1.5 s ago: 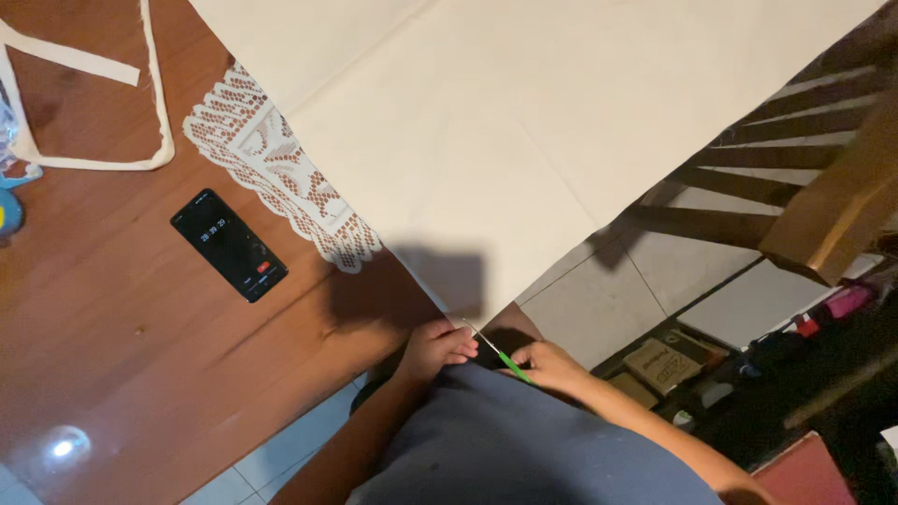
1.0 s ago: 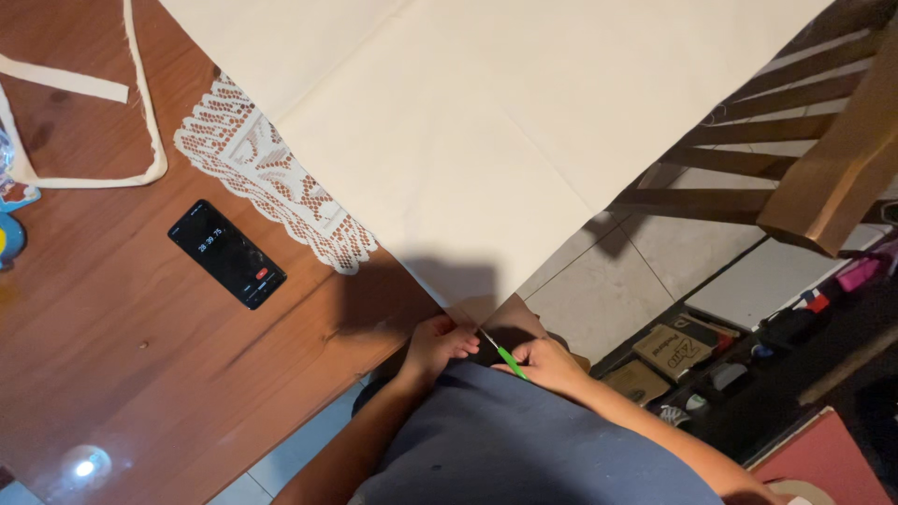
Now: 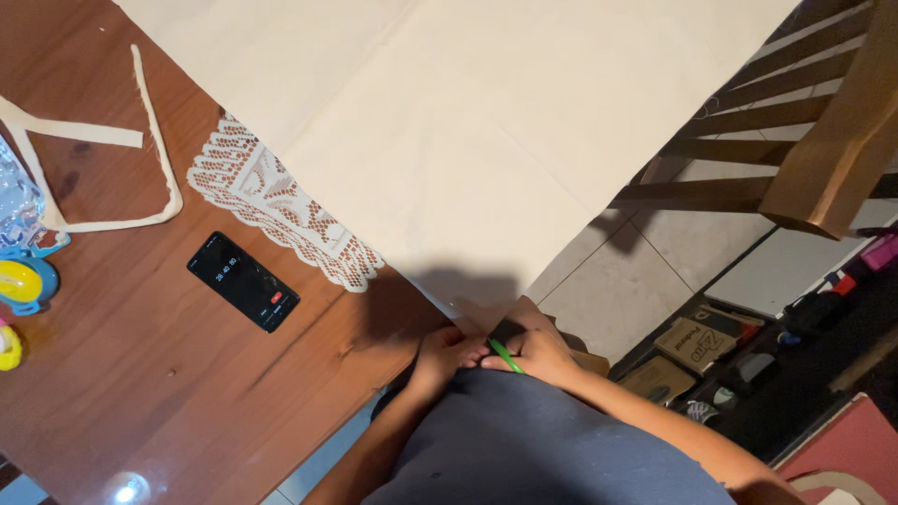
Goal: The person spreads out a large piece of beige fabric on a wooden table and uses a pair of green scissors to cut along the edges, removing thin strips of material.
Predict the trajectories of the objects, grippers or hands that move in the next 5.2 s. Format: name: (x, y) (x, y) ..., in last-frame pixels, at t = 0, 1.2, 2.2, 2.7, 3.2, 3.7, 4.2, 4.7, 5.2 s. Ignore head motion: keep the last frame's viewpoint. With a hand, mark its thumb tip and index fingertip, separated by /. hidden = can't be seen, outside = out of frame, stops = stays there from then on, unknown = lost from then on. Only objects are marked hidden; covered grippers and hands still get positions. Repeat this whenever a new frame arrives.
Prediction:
green-handled scissors: (500, 349) (488, 340) (477, 330) (468, 319) (455, 309) (449, 305) (440, 298) (436, 292) (426, 286)
large beige fabric sheet: (463, 87) (434, 69) (437, 59) (445, 55) (445, 39) (452, 31) stops
left hand: (482, 338)/(478, 339) (458, 319)/(460, 324) (437, 294)/(439, 296) (434, 293)/(431, 297) (437, 292)/(433, 297) (420, 281)/(418, 292) (421, 281)/(418, 292) (417, 287)/(415, 294) (403, 269)/(405, 281)
right hand: (487, 371)/(524, 372) (470, 349)/(504, 362) (458, 337)/(489, 352) (449, 334)/(480, 341) (440, 327)/(469, 339) (430, 321)/(468, 337) (426, 316)/(461, 328) (433, 307)/(452, 320) (425, 304)/(441, 317)

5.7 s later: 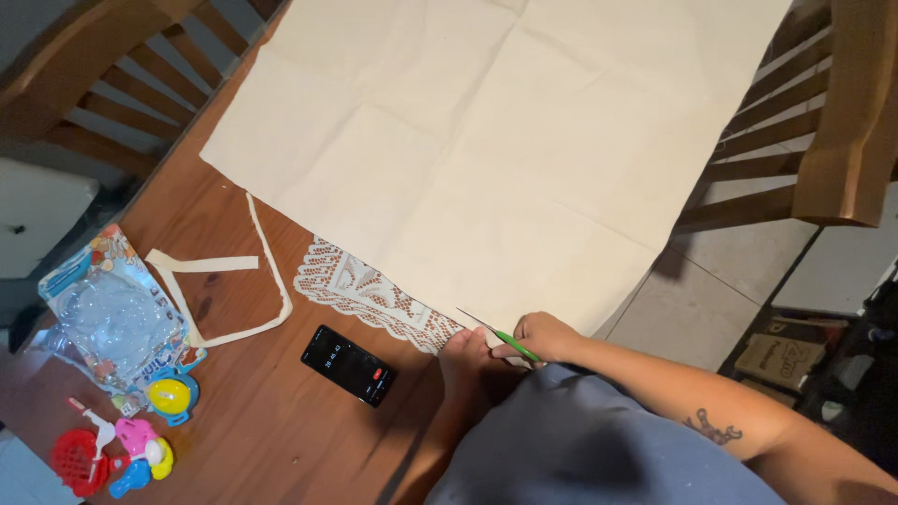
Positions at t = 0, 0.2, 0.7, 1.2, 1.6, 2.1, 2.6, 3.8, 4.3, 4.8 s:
green-handled scissors: (502, 337) (493, 332) (492, 331) (485, 325) (477, 322) (465, 317) (466, 314) (444, 304) (429, 301) (416, 292)
thin beige fabric strip: hidden (508, 359) (509, 360) (505, 357) (502, 356) (499, 356) (500, 353) (495, 350) (487, 341) (479, 336)
left hand: (479, 328)/(481, 335) (481, 328)/(480, 334) (458, 314)/(457, 318) (460, 316)/(462, 326) (464, 319)/(463, 334) (473, 323)/(468, 333) (438, 309)/(442, 314) (445, 312)/(447, 320) stops
right hand: (504, 355)/(524, 363) (495, 352)/(514, 360) (497, 351)/(513, 358) (485, 344)/(508, 351) (483, 341)/(499, 348) (469, 335)/(486, 343) (466, 332)/(488, 340) (449, 319)/(462, 330) (434, 314)/(444, 328) (398, 309)/(442, 321)

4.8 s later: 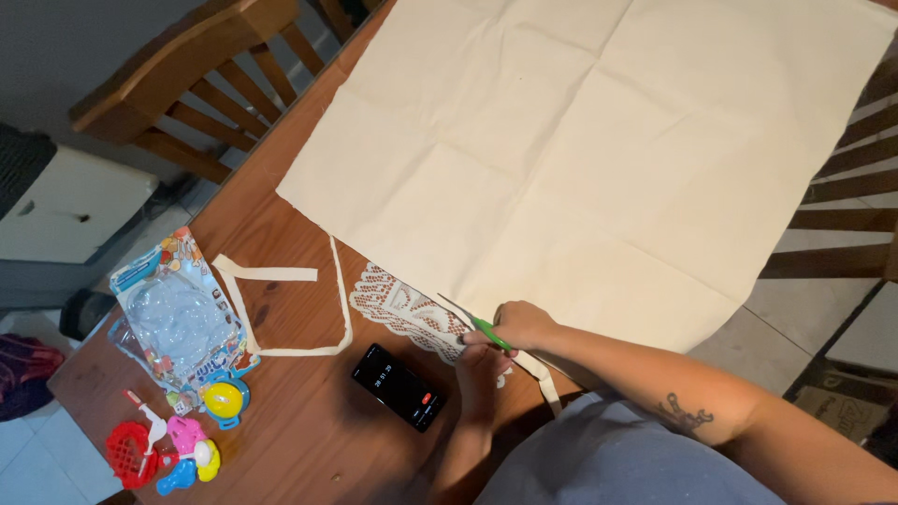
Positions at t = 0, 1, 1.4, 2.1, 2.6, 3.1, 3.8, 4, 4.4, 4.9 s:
green-handled scissors: (480, 324) (454, 308) (444, 298) (425, 290) (413, 281) (406, 275) (382, 263) (383, 263) (373, 259) (352, 246)
large beige fabric sheet: (572, 161) (565, 124) stops
thin beige fabric strip: (539, 373) (517, 355) (510, 351) (507, 350) (504, 346) (501, 345) (492, 339) stops
right hand: (462, 340)/(504, 356) (446, 316)/(475, 325) (431, 312)/(467, 319) (403, 303)/(447, 311) (394, 294)/(431, 304) (392, 288)/(423, 297) (364, 278)/(401, 288) (363, 277)/(397, 286) (363, 268)/(384, 279) (333, 261)/(375, 274)

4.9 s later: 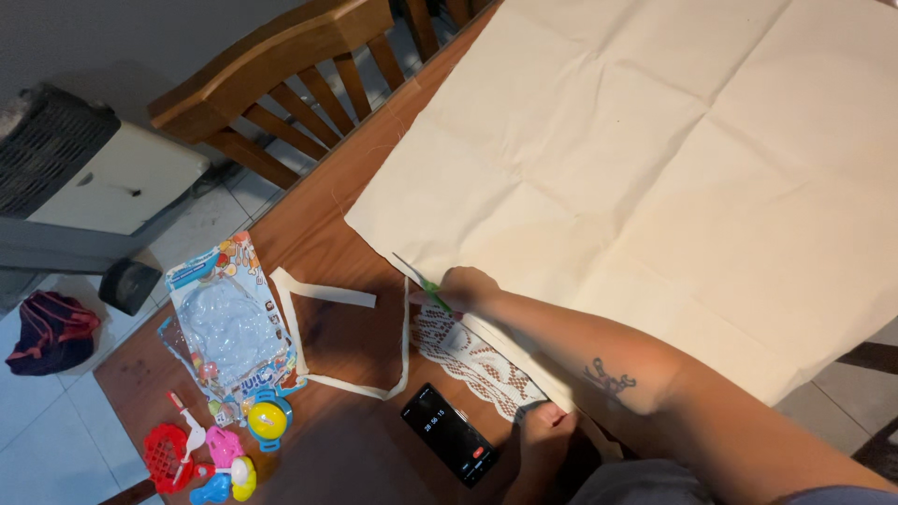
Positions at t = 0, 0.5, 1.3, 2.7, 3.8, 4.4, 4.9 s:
green-handled scissors: (428, 286) (412, 275) (391, 262) (366, 240) (671, 294) (821, 374) (819, 356)
thin beige fabric strip: (551, 394) (549, 393) (544, 392) (551, 390) (245, 339) (244, 372) (244, 372)
left hand: (575, 413)/(573, 427) (577, 417)/(578, 425) (580, 416)/(576, 426) (582, 421)/(583, 429) (265, 371)/(249, 350) (486, 360)/(457, 358) (481, 290)/(458, 290)
right hand: (406, 300)/(449, 319) (391, 288)/(434, 303) (373, 276)/(417, 285) (343, 251)/(382, 253) (653, 314)/(658, 349) (797, 380)/(837, 369) (789, 365)/(815, 358)

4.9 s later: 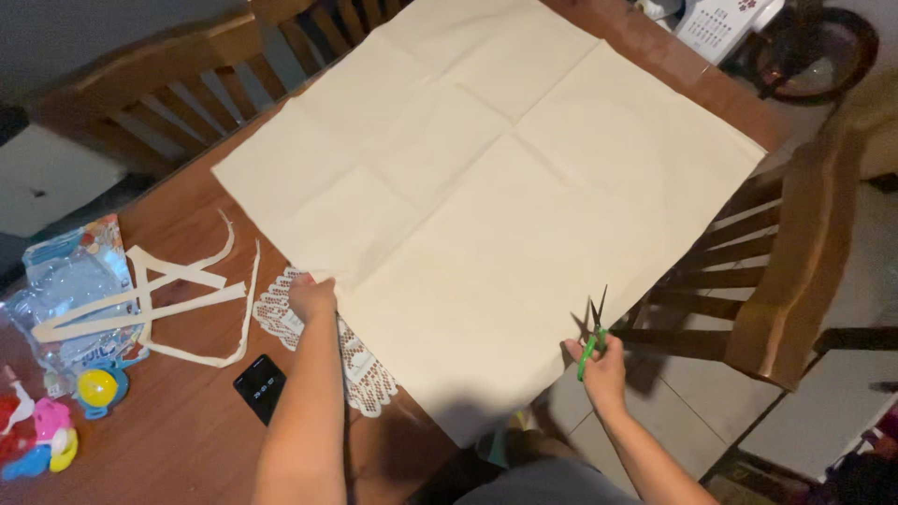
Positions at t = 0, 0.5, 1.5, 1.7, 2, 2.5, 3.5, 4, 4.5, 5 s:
green-handled scissors: (593, 335) (582, 474) (495, 491) (496, 484) (495, 483) (499, 486) (480, 478) (474, 473) (478, 472) (472, 468)
large beige fabric sheet: (491, 180) (495, 191) (483, 241) (480, 238) (481, 239) (478, 241) (460, 234) (456, 233) (454, 230) (450, 229)
left hand: (333, 280)/(313, 280) (417, 436)/(420, 413) (472, 459)/(470, 465) (471, 458)/(470, 463) (471, 458)/(470, 462) (474, 461)/(468, 467) (480, 490)/(466, 485) (481, 472)/(469, 487) (446, 440)/(445, 451) (450, 446)/(443, 460)
right hand: (568, 342)/(595, 338) (561, 486)/(589, 480) outside outside outside (486, 503)/(510, 499) (466, 500)/outside (451, 485)/(484, 494) (464, 490)/(497, 499) (448, 478)/(482, 492)

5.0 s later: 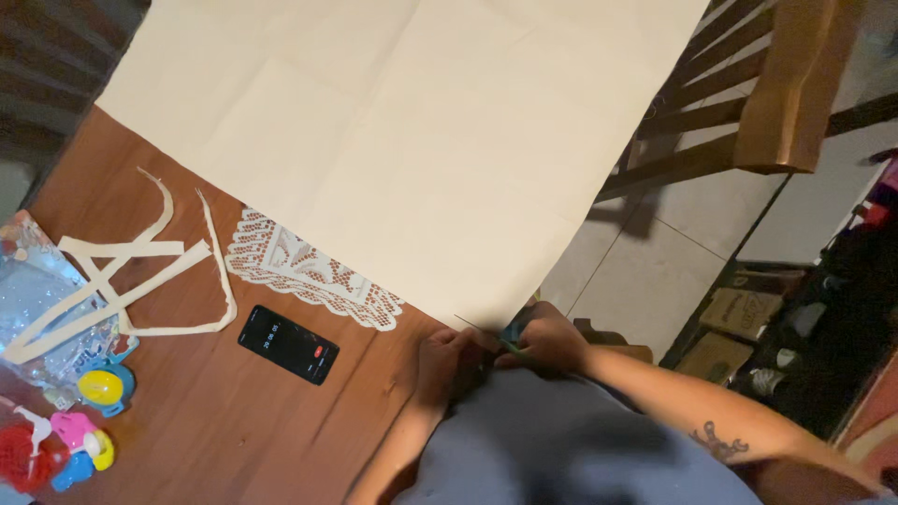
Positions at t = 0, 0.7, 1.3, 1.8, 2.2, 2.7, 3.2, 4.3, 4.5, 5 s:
green-handled scissors: (501, 341) (487, 333) (480, 331) (475, 329) (466, 323) (460, 322) (458, 322) (439, 312) (439, 311) (432, 312)
large beige fabric sheet: (407, 109) (395, 102) (399, 97) (402, 95) (403, 95) (402, 94) (400, 94) (400, 94) (403, 93) (427, 80)
left hand: (474, 331)/(471, 345) (477, 336)/(475, 346) (450, 321)/(451, 334) (458, 327)/(458, 341) (456, 328)/(451, 340) (458, 327)/(456, 338) (459, 324)/(447, 336) (423, 307)/(427, 316) (426, 309)/(430, 318) (448, 330)/(433, 326)
right hand: (480, 356)/(516, 359) (463, 351)/(498, 352) (470, 353)/(501, 356) (460, 350)/(493, 356) (452, 347)/(487, 353) (460, 341)/(479, 345) (466, 332)/(480, 340) (452, 325)/(461, 333) (449, 324)/(457, 332) (412, 325)/(459, 315)

